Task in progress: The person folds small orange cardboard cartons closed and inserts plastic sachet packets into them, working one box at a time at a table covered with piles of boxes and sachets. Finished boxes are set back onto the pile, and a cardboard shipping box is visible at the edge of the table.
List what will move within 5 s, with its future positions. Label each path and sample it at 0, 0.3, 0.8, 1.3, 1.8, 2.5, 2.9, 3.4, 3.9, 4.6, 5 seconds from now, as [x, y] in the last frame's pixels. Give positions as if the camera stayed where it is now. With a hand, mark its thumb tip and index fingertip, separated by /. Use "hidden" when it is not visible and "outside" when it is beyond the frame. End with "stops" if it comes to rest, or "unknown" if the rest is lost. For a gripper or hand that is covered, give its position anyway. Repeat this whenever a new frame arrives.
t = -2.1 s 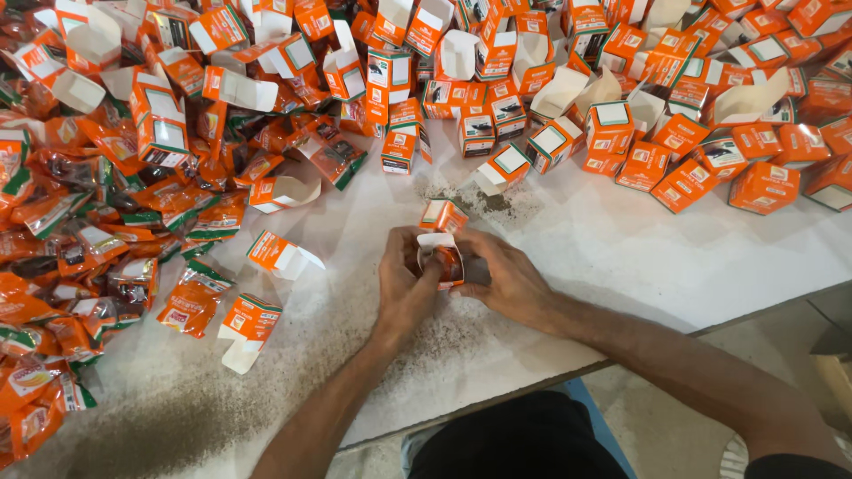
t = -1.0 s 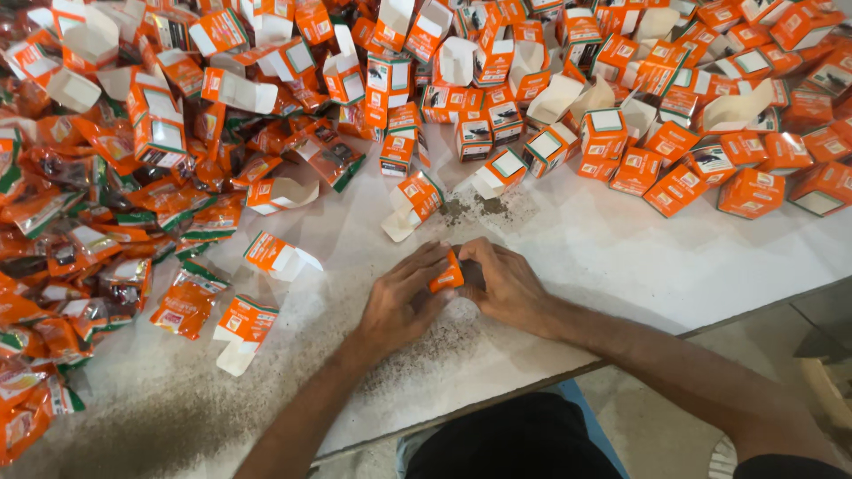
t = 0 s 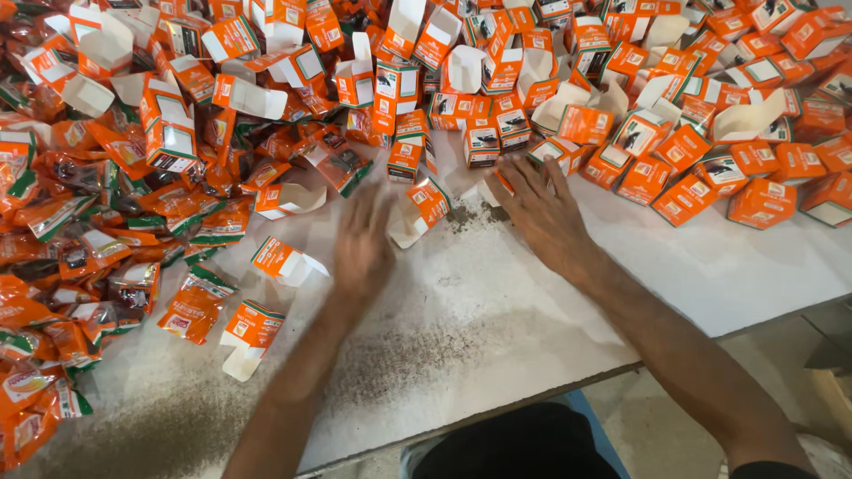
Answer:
small orange carton: [499, 184] [498, 206] [460, 272] [449, 259] [450, 270] [448, 274] [445, 276] [452, 284] [456, 278] [594, 142] [594, 142]
small orange carton: [556, 154] [556, 154] [556, 154] [556, 154] [556, 154] [556, 154] [556, 154] [556, 154] [556, 154] [561, 191] [569, 179]
orange plastic sachet: [339, 165] [352, 158] [436, 281] [453, 264] [458, 282] [450, 271] [446, 274] hidden hidden hidden hidden
left hand: [376, 232]/[389, 194] [352, 188]/[375, 154] [431, 318]/[422, 313] [455, 293]/[452, 271] [460, 300]/[457, 268] [452, 263]/[442, 259] [436, 265]/[442, 266] [462, 310]/[457, 275] [448, 304]/[451, 295] [430, 283]/[426, 261] [347, 197]/[349, 172]
right hand: [519, 208]/[498, 170] [499, 237]/[512, 191] [462, 307]/[460, 260] [460, 301]/[458, 251] [460, 301]/[456, 249] [464, 298]/[455, 254] [469, 296]/[448, 264] [471, 297]/[477, 265] [468, 300]/[469, 258] [556, 205]/[572, 172] [597, 185]/[626, 130]

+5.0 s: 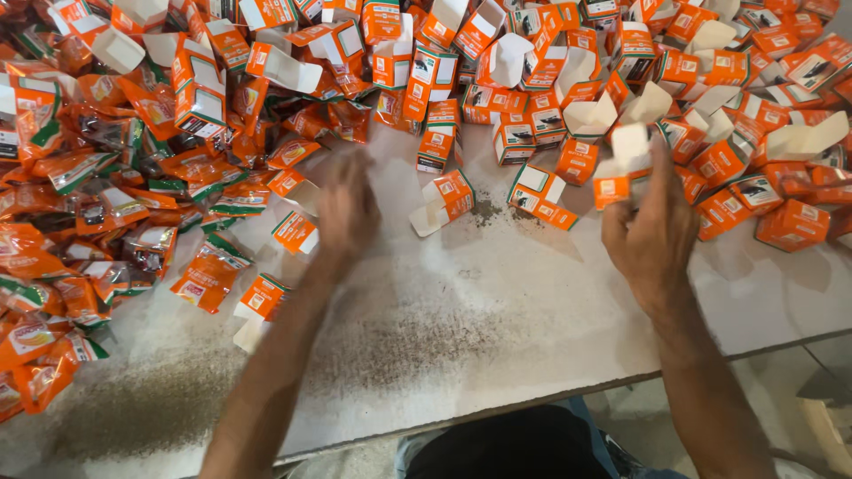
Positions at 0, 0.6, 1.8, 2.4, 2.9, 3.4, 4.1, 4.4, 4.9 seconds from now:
small orange carton: [618, 180] [474, 268] [480, 272] [481, 273] [465, 274] [459, 276] [467, 279] [473, 277] [474, 271]
orange plastic sachet: [349, 122] [378, 152] [488, 272] [487, 273] [466, 276] [459, 278] hidden hidden hidden
left hand: [367, 182]/[372, 157] [392, 182]/[364, 137] [466, 292]/[470, 258] [472, 304]/[475, 274] [454, 275]/[447, 259] [431, 272]/[458, 263] [460, 293]/[461, 272] [460, 296]/[461, 278] [461, 325]/[472, 286]
right hand: [623, 193]/[660, 140] [493, 298]/[475, 256] [474, 304]/[477, 249] [472, 304]/[487, 259] [469, 305]/[485, 250] [472, 304]/[458, 268] [476, 302]/[483, 269] [468, 303]/[475, 267] [488, 289]/[475, 254]

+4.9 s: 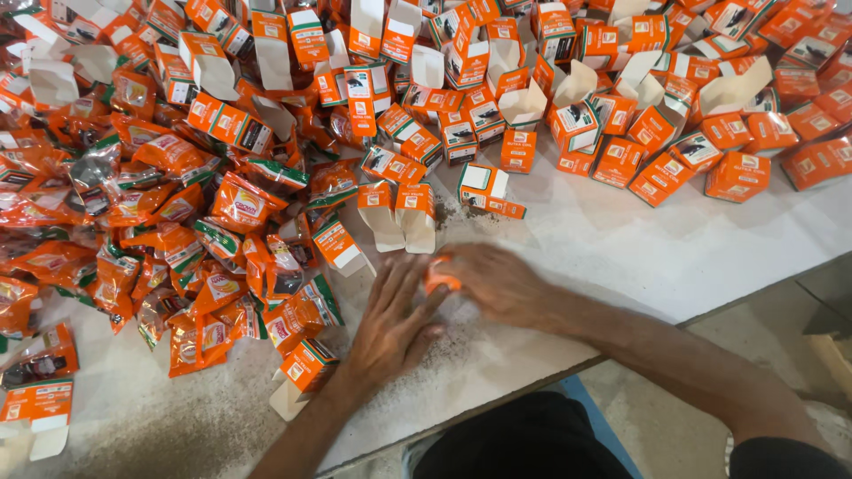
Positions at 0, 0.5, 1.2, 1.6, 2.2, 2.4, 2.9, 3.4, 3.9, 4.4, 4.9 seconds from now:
small orange carton: [443, 273] [568, 90] stops
small orange carton: [489, 190] [490, 181] [435, 284] [439, 288] [429, 288] [432, 284] [434, 290] [438, 285] [449, 287] [560, 113] [560, 113]
small orange carton: [415, 212] [415, 212] [415, 212] [415, 212] [415, 212] [415, 212] [415, 212] [415, 212] [415, 212] [472, 225] [438, 291]
orange plastic sachet: [301, 314] [290, 315] [395, 316] [424, 289] [429, 288] [431, 285] hidden hidden hidden hidden hidden
left hand: [438, 329]/[441, 289] [356, 334]/[363, 297] [406, 326]/[394, 308] [431, 318]/[418, 279] [432, 287]/[429, 279] [431, 274]/[433, 256] [432, 283]/[431, 279] [440, 302]/[434, 281] [445, 319]/[440, 312] [452, 238]/[457, 212] [324, 299]/[319, 262]
right hand: [463, 287]/[442, 256] [511, 195]/[474, 182] [453, 298]/[445, 275] [459, 307]/[437, 262] [449, 313]/[437, 264] [447, 312]/[449, 255] [459, 305]/[440, 285] [456, 303]/[456, 268] [462, 306]/[438, 264] [470, 258]/[474, 191] [446, 312]/[433, 265]

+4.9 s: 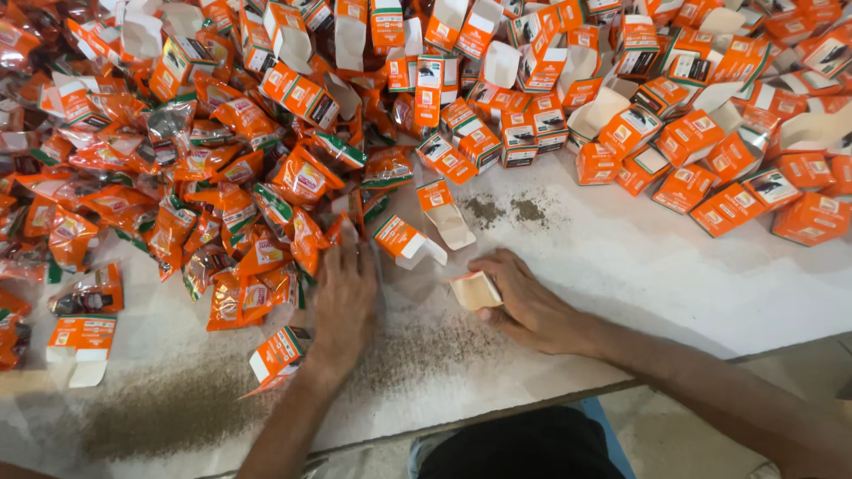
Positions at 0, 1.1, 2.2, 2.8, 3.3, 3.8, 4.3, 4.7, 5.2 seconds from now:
small orange carton: [477, 290] [475, 296] [467, 286] [469, 289] [476, 293] [474, 291] [604, 173] [620, 188] [620, 188]
small orange carton: [442, 210] [442, 210] [442, 210] [442, 210] [442, 210] [442, 210] [451, 211] [508, 275] [476, 283]
small orange carton: [280, 355] [280, 355] [280, 355] [280, 355] [280, 355] [280, 355] [280, 355] [280, 355] [256, 344]
orange plastic sachet: [309, 242] [450, 320] [467, 285] [471, 290] hidden hidden hidden hidden hidden
orange plastic sachet: hidden [343, 217] [343, 217] [343, 217] [343, 217] [343, 217] [343, 217] [343, 217] [343, 197]
left hand: [359, 281]/[362, 244] [447, 327]/[443, 315] [465, 279]/[463, 268] [459, 278]/[463, 276] [473, 319]/[478, 287] [469, 323]/[473, 308] [437, 212]/[426, 163] [437, 282]/[461, 246] [345, 213]/[344, 182]
right hand: [479, 313]/[473, 264] [486, 328]/[481, 276] [485, 318]/[487, 261] [492, 315]/[475, 279] [490, 311]/[501, 282] [489, 317]/[480, 284] [523, 251]/[556, 205] [515, 292]/[499, 242] [485, 309]/[481, 262]

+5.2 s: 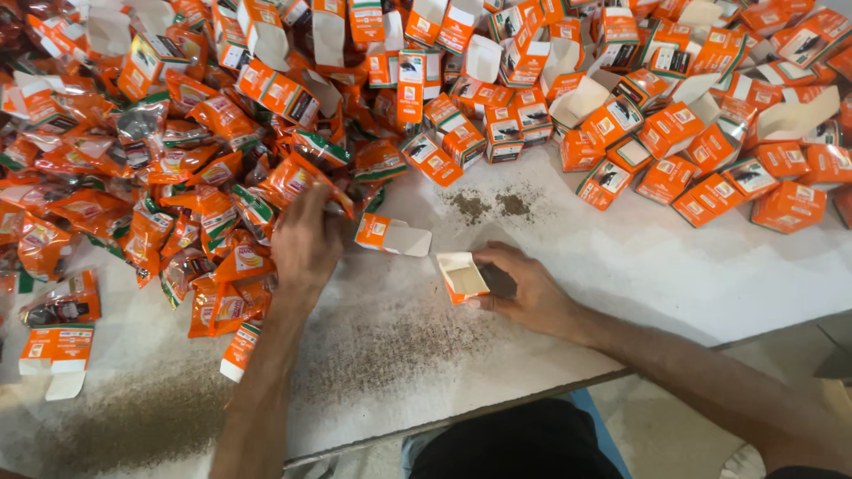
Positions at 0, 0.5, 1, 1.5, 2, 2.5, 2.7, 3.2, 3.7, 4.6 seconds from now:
small orange carton: [463, 281] [462, 261] [464, 268] [457, 272] [451, 276] [464, 285] [463, 278] [507, 212] [551, 172] [551, 172]
small orange carton: [383, 234] [383, 234] [383, 234] [383, 234] [383, 234] [383, 234] [383, 234] [393, 238] [491, 243] [474, 264]
orange plastic sachet: [326, 197] [467, 281] [477, 275] [461, 273] [451, 279] hidden hidden hidden hidden hidden
orange plastic sachet: [378, 161] [378, 161] [378, 161] [378, 161] [378, 161] [378, 161] [378, 161] [378, 161] [378, 161] [468, 273]
left hand: [329, 213]/[328, 182] [457, 303]/[457, 272] [467, 277]/[458, 263] [454, 263]/[446, 263] [435, 264]/[449, 267] [460, 310]/[462, 280] [456, 298]/[459, 276] [393, 272]/[406, 231] [440, 244]/[443, 208] [460, 291]/[457, 284]
right hand: [474, 306]/[468, 259] [474, 306]/[476, 263] [469, 304]/[471, 254] [474, 301]/[481, 243] [479, 304]/[459, 270] [481, 301]/[486, 269] [477, 299]/[483, 268] [513, 242]/[516, 217] [477, 277]/[486, 226] [475, 295]/[475, 248]

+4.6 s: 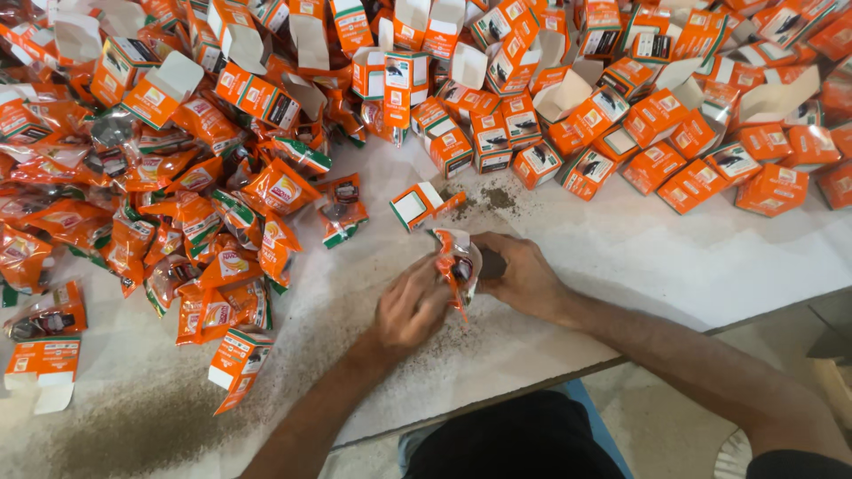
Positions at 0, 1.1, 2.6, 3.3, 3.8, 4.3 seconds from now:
small orange carton: [462, 259] [454, 259] [572, 126] [544, 129] stops
small orange carton: [423, 204] [423, 204] [431, 198] [449, 257] stops
orange plastic sachet: [341, 209] [341, 209] [341, 209] [377, 217] [455, 275] [459, 267]
left hand: [450, 287]/[445, 280] [437, 264]/[449, 246] [434, 221]/[414, 185] [383, 220]/[376, 207] [454, 282]/[458, 263] [448, 259]/[446, 239]
right hand: [466, 290]/[465, 243] [465, 285]/[459, 254] [484, 250]/[482, 225] [468, 280]/[458, 235] [485, 279]/[458, 241] [465, 287]/[451, 244]

